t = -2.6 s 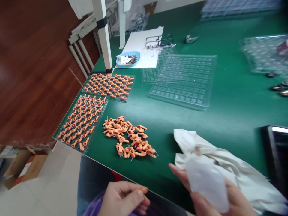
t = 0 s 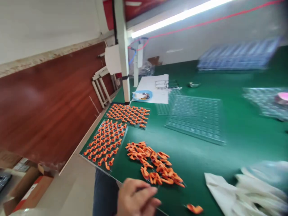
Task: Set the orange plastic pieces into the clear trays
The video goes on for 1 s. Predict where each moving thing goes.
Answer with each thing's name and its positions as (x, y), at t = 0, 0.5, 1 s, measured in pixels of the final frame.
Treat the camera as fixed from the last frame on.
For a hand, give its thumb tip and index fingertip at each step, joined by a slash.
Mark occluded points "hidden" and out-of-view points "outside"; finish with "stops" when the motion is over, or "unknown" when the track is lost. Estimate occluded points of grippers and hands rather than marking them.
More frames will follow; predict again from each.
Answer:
left hand: (151, 199)/(153, 190) (96, 171)/(92, 166) (95, 172)/(89, 167)
right hand: (158, 195)/(146, 194) (115, 125)/(116, 121) unknown

